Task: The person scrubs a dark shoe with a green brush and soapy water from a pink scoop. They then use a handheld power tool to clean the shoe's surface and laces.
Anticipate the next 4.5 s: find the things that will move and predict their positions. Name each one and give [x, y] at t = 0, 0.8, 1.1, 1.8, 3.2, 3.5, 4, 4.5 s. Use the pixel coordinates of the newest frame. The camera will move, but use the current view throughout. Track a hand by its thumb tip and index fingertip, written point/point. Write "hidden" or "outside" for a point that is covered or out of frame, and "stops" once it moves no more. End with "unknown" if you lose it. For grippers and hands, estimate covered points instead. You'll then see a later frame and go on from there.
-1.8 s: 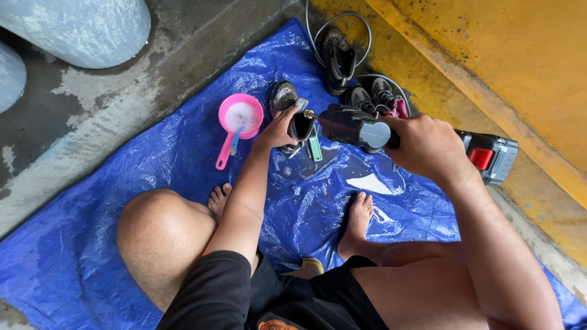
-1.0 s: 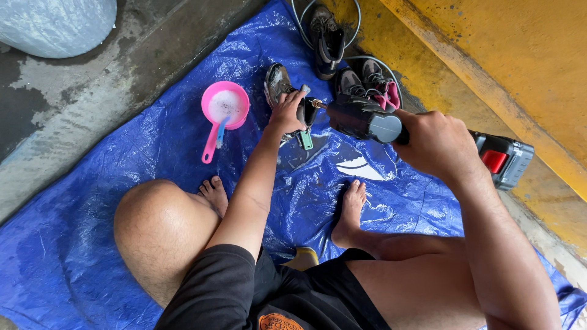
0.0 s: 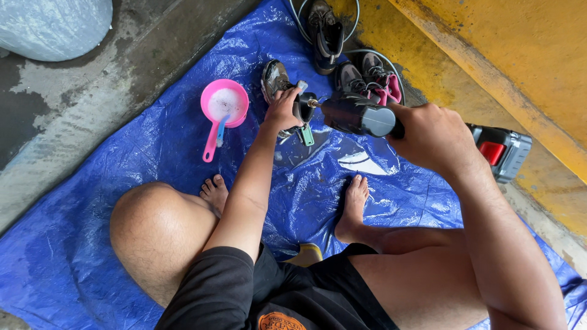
dark gray-brown lace-up shoe: [282, 93] [272, 99] [274, 101] [271, 97] [269, 98] [268, 97] [270, 99] [272, 103]
black cordless pressure washer gun: [389, 122] [345, 126] [352, 119] [349, 119] [338, 116] [336, 114] [342, 115] [344, 111]
left hand: [303, 126]/[301, 89] [274, 109]/[274, 89] [273, 107]/[272, 89] [264, 110]/[268, 92] [261, 111]/[265, 94] [263, 113]/[266, 95] [266, 114]/[265, 95] [277, 119]/[268, 96]
right hand: [393, 139]/[392, 121] [358, 137]/[341, 113] [360, 132]/[346, 106] [357, 130]/[339, 105] [349, 126]/[331, 111] [346, 125]/[329, 108] [352, 123]/[337, 108] [354, 121]/[339, 101]

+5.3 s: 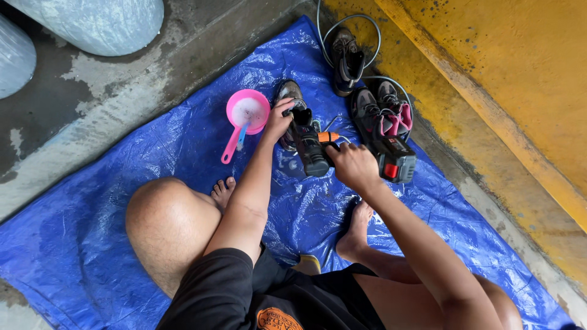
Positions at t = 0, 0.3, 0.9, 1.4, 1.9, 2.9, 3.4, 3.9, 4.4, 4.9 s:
dark gray-brown lace-up shoe: [293, 110] [293, 107] [293, 108] [292, 107] [295, 103] [302, 73] [293, 83] [298, 90] [291, 94] [296, 104]
black cordless pressure washer gun: [334, 154] [324, 148] [329, 161] [316, 171] [314, 177] [336, 165] [334, 170] [358, 146] [359, 143] [353, 144]
left hand: [292, 115]/[296, 103] [286, 120]/[295, 109] [286, 123]/[292, 106] [289, 121]/[291, 107] [299, 110]/[293, 95] [304, 92]/[296, 89] [297, 102]/[288, 97] [299, 108]/[288, 110] [292, 111]/[281, 88] [295, 125]/[277, 70]
right hand: [341, 160]/[331, 152] [327, 153]/[321, 146] [330, 165]/[327, 159] [320, 173]/[318, 168] [316, 184]/[315, 176] [340, 173]/[337, 162] [335, 184]/[333, 169] [353, 162]/[355, 148] [350, 155]/[357, 140] [338, 159]/[347, 149]

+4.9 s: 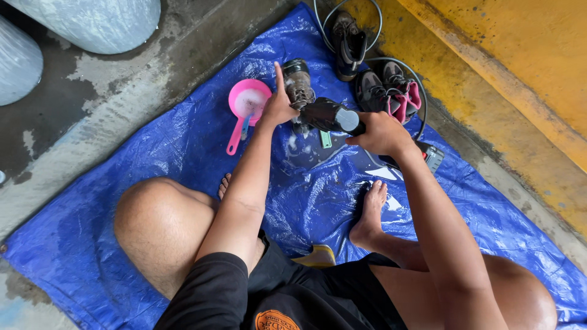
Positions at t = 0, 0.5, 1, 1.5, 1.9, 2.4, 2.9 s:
black cordless pressure washer gun: [358, 124] [348, 121] [343, 122] [342, 119] [339, 122] [338, 126] [362, 122]
left hand: [299, 112]/[277, 58] [299, 112]/[292, 78] [292, 97]/[300, 83] [291, 88]/[296, 71] [295, 87]/[293, 71] [296, 88]/[291, 70] [299, 80]/[293, 73]
right hand: [344, 141]/[353, 130] [336, 138]/[341, 126] [336, 138]/[338, 121] [341, 135]/[341, 114] [338, 135]/[335, 119] [344, 138]/[335, 117] [362, 138]/[357, 121]

